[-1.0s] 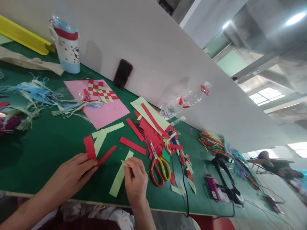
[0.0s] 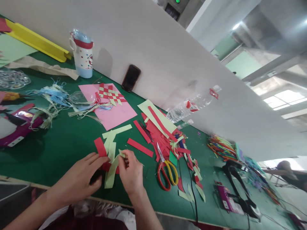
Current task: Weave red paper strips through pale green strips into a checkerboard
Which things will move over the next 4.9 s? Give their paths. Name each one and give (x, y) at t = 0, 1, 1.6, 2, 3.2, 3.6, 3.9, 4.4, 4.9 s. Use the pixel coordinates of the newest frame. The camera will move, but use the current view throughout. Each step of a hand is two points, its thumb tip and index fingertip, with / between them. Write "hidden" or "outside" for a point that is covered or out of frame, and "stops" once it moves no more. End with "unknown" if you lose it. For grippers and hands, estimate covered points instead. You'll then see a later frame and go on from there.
folded red paper strip: (106, 165) (114, 167) (116, 170) (117, 170) (113, 168) (115, 169) stops
pale green paper strip: (112, 163) (114, 155) (114, 151) stops
left hand: (99, 173)/(109, 162) (103, 173)/(111, 159) (104, 171)/(108, 169) (104, 171)/(109, 166) (102, 171)/(108, 162) (103, 165)/(109, 161) (102, 169)/(108, 159) (109, 169)/(115, 160) (101, 170)/(110, 157)
right hand: (121, 157)/(120, 152) (119, 148)/(120, 137) (121, 145)/(122, 136) (119, 144)/(120, 135) (119, 179)/(115, 173) stops

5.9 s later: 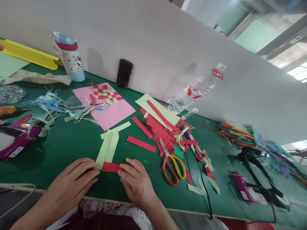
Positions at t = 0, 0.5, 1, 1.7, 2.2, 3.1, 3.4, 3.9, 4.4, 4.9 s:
pale green paper strip: (116, 130) (116, 130) (116, 130) (116, 130) (116, 130) (116, 130) (117, 129) (120, 124) (143, 142) (137, 150)
left hand: (95, 178)/(102, 172) (100, 190)/(107, 171) (101, 192)/(107, 171) (101, 190)/(108, 170) (107, 189)/(109, 170) (107, 175)/(114, 170) (108, 174)/(114, 168) (109, 175)/(113, 165) (106, 170)/(111, 159) (109, 169)/(116, 161)
right hand: (122, 178)/(117, 173) (123, 178)/(116, 174) (110, 167)/(108, 156) (115, 162)/(112, 150) (117, 188)/(114, 172) (115, 154)/(110, 146) (127, 128)/(122, 124) (129, 125)/(128, 125) (142, 152)/(144, 158) (140, 162)/(141, 168)

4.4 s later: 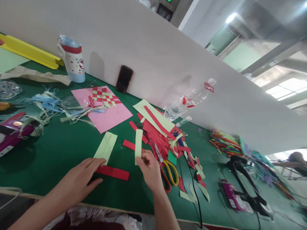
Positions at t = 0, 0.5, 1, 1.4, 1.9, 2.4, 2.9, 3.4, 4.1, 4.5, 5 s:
folded red paper strip: (112, 172) (112, 172) (112, 172) (112, 174) (111, 168) (111, 171) (104, 168) (103, 169) (103, 169) (102, 170) (110, 170)
pale green paper strip: (139, 146) (132, 154) (133, 160) (131, 164) (114, 165) (110, 159) (113, 156) (114, 154) (113, 154) (114, 153) (115, 152)
left hand: (99, 174)/(105, 162) (103, 172)/(110, 165) (104, 172)/(107, 169) (103, 169)/(105, 169) (106, 171)/(106, 169) (96, 178)/(106, 170) (95, 180)/(107, 167) (100, 174)/(105, 171) (92, 174)/(105, 166) (95, 173)/(103, 174) (99, 176)/(108, 172)
right hand: (137, 156)/(139, 162) (135, 166)/(135, 172) (137, 174)/(136, 178) (135, 183)/(134, 188) (117, 190)/(112, 187) (111, 184)/(102, 183) (117, 168)/(112, 171) (113, 163)/(113, 168) (108, 173)/(109, 176) (111, 172)/(108, 170) (114, 161)/(112, 153)

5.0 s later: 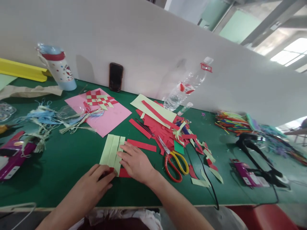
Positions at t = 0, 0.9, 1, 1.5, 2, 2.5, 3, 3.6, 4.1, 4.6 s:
pale green paper strip: (119, 153) (119, 156) (119, 156) (120, 156) (120, 156) (120, 156) (118, 163) (116, 169) (116, 169) (120, 154)
left hand: (108, 179)/(116, 174) (112, 195)/(114, 170) (111, 195)/(116, 172) (110, 194)/(117, 175) (111, 202)/(120, 177) (111, 201)/(118, 177) (114, 199)/(119, 178) (114, 197)/(118, 179) (109, 196)/(115, 177) (117, 198)/(116, 177)
right hand: (120, 162)/(116, 155) (119, 161)/(117, 153) (119, 161)/(117, 153) (126, 178)/(122, 176) (127, 186)/(123, 182) (127, 187)/(122, 183) (117, 158)/(111, 151) (100, 162)/(95, 150) (101, 158)/(95, 147) (115, 168)/(110, 161)

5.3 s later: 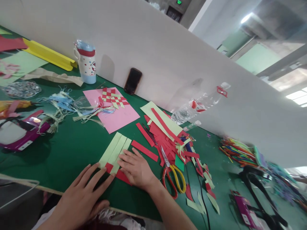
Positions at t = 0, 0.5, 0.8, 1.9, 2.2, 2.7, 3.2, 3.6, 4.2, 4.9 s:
left hand: (110, 196)/(115, 176) (104, 197)/(115, 178) (103, 197)/(113, 178) (103, 195)/(114, 176) (103, 196)/(113, 176) (102, 191)/(112, 173) (100, 191)/(105, 175) (100, 189)/(106, 172) (107, 192)/(116, 176) (106, 193)/(115, 176)
right hand: (120, 170)/(116, 164) (117, 176)/(116, 163) (116, 183)/(116, 162) (117, 181)/(118, 162) (122, 190)/(118, 180) (122, 191)/(118, 181) stops

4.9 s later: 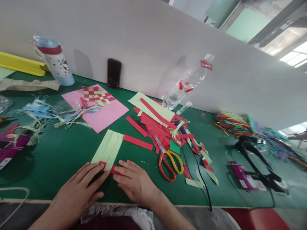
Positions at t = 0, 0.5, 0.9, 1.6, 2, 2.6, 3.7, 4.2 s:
folded red paper strip: (112, 170) (113, 170) (112, 171) (113, 170) (113, 170) (113, 169) (113, 170) (104, 166)
left hand: (103, 190)/(110, 172) (103, 191)/(108, 170) (104, 190)/(108, 171) (104, 187)/(109, 171) (104, 186)/(109, 171) (103, 187)/(108, 172) (104, 188)/(109, 171) (83, 176)/(89, 167)
right hand: (117, 185)/(113, 179) (121, 179)/(119, 168) (113, 175)/(109, 168) (119, 150)/(114, 142) (122, 169)/(112, 160) (122, 177)/(115, 166) (115, 159)/(113, 147) (110, 178)/(106, 171)

